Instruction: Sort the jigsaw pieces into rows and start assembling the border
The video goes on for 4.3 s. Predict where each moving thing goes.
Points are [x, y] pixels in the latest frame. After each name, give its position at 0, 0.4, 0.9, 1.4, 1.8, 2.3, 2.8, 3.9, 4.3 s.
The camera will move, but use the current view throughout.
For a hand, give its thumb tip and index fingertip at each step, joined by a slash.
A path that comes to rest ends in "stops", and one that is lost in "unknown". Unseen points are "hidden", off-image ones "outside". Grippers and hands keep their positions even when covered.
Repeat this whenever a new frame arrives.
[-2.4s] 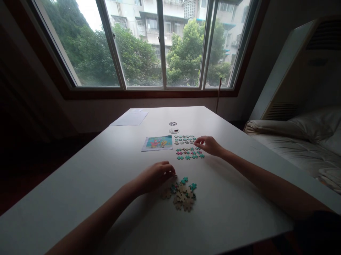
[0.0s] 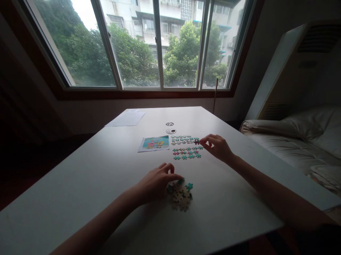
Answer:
dark red patterned jigsaw piece: [197, 142] [202, 150] stops
teal jigsaw piece: [182, 180] [181, 180] [172, 171] [173, 170] [173, 170] [174, 172] [177, 167] [193, 147] [193, 148]
left hand: [165, 183]/[184, 178] [164, 183]/[184, 181] [169, 170]/[172, 170] [173, 171]/[171, 172] [169, 170]/[171, 170] [169, 172]/[170, 171] [176, 169]/[175, 168] [169, 170]/[170, 171] [169, 173]/[170, 174]
right hand: [202, 143]/[201, 143] [205, 151]/[205, 151] [204, 151]/[204, 151] [203, 151]/[202, 152] [203, 150]/[202, 150] [187, 169]/[184, 170] [184, 169]/[182, 165] [198, 149]/[197, 149] [198, 149]/[198, 149]

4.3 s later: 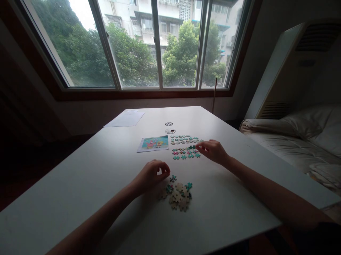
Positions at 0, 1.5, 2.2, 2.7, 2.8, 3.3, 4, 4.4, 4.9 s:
teal jigsaw piece: [192, 147] [202, 136] [198, 137] [202, 137] stops
blue-green patterned jigsaw piece: [173, 178] [172, 174] [172, 172] [170, 171] [171, 172] [177, 164] [180, 165] [180, 165] [193, 147]
left hand: [168, 173]/[169, 174] [169, 174]/[174, 172] [169, 173]/[174, 171] [167, 173]/[170, 170] [168, 172]/[170, 172] [178, 164]/[177, 162] [181, 166]/[177, 167] [181, 166]/[177, 167] [166, 177]/[170, 178]
right hand: [197, 148]/[197, 148] [202, 136]/[201, 136] [196, 135]/[195, 135] [186, 167]/[184, 167] [185, 172]/[183, 173] [183, 171]/[182, 171] [185, 167]/[184, 166] [186, 167]/[184, 167] [198, 148]/[197, 148]

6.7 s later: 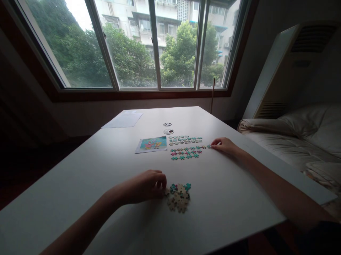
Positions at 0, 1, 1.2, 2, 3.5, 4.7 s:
turquoise jigsaw piece: [167, 191] [177, 174] [178, 175] [196, 145] [204, 155] [204, 154]
multicolored jigsaw piece: [173, 187] [173, 187] [173, 187] [173, 187] [173, 187] [179, 176]
left hand: [163, 193]/[165, 194] [175, 174]/[172, 179] [176, 173]/[174, 179] [166, 174]/[165, 178] [170, 191]/[174, 187] [179, 174]/[178, 167]
right hand: [212, 147]/[211, 146] [187, 168]/[183, 166] [183, 176]/[181, 175] [202, 146]/[200, 146] [208, 155]/[207, 155] [184, 178]/[183, 175]

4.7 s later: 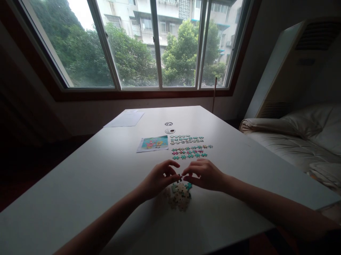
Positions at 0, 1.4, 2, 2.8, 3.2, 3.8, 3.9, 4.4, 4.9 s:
multicolored jigsaw piece: [180, 178] [196, 146] [200, 147] [207, 152] stops
green and yellow jigsaw piece: hidden [171, 186] [168, 179] [168, 179] [165, 180] [179, 173] [180, 173] [181, 173] [192, 154]
left hand: [180, 176]/[179, 168] [173, 185]/[175, 185] [170, 181]/[171, 178] [167, 180]/[169, 177] [163, 183]/[165, 178] [180, 171]/[177, 172] [181, 171]/[177, 173] [182, 172]/[177, 173] [169, 187]/[170, 185]
right hand: [185, 180]/[184, 177] [202, 148]/[201, 148] [205, 147]/[204, 148] [210, 152]/[209, 152] [204, 155]/[203, 155] [184, 177]/[185, 170] [183, 179]/[184, 169] [183, 178]/[184, 172] [196, 155]/[196, 150]

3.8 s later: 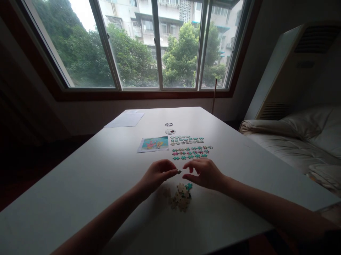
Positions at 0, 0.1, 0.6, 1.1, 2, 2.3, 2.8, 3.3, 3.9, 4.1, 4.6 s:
green and yellow jigsaw piece: [179, 172] [180, 172] [181, 173] [192, 154] [195, 147] [204, 142] stops
green jigsaw piece: hidden hidden hidden hidden hidden hidden [166, 188] [167, 186] [177, 175] stops
left hand: [180, 171]/[177, 173] [180, 171]/[177, 173] [182, 172]/[177, 173] [169, 187]/[170, 185] [164, 191]/[168, 190] [162, 191]/[166, 191] [163, 191]/[166, 191] [164, 183]/[167, 187] [178, 171]/[175, 179] [178, 173]/[175, 180] [178, 172]/[176, 176]
right hand: [184, 178]/[185, 170] [183, 179]/[184, 170] [183, 178]/[184, 172] [196, 156]/[195, 151] [200, 149]/[199, 144] [205, 143]/[205, 142] [208, 142]/[207, 141] [206, 142]/[204, 141] [180, 180]/[177, 171] [181, 181]/[179, 173] [181, 181]/[182, 175]

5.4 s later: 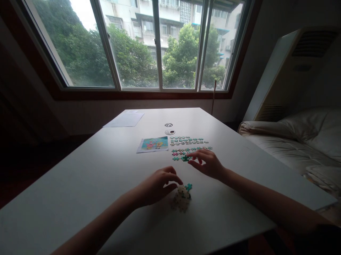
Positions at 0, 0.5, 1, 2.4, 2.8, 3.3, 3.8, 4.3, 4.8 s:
green jigsaw piece: [185, 159] [190, 152] [192, 149] [205, 138] stops
green patterned jigsaw piece: hidden [182, 190] [182, 189] [177, 170] [178, 170] [179, 173] [179, 170] [180, 169] [194, 148]
left hand: [177, 186]/[183, 186] [176, 191]/[186, 191] [181, 189]/[186, 190] [173, 169]/[174, 173] [175, 169]/[176, 174] [176, 172]/[177, 176] [177, 175]/[178, 178] [180, 174]/[180, 177] [178, 187]/[182, 189]
right hand: [190, 163]/[188, 157] [194, 156]/[192, 151] [195, 154]/[193, 149] [206, 138]/[205, 137] [186, 168]/[184, 166] [184, 174]/[183, 172] [185, 173]/[183, 167] [183, 176]/[182, 168] [196, 153]/[196, 147]

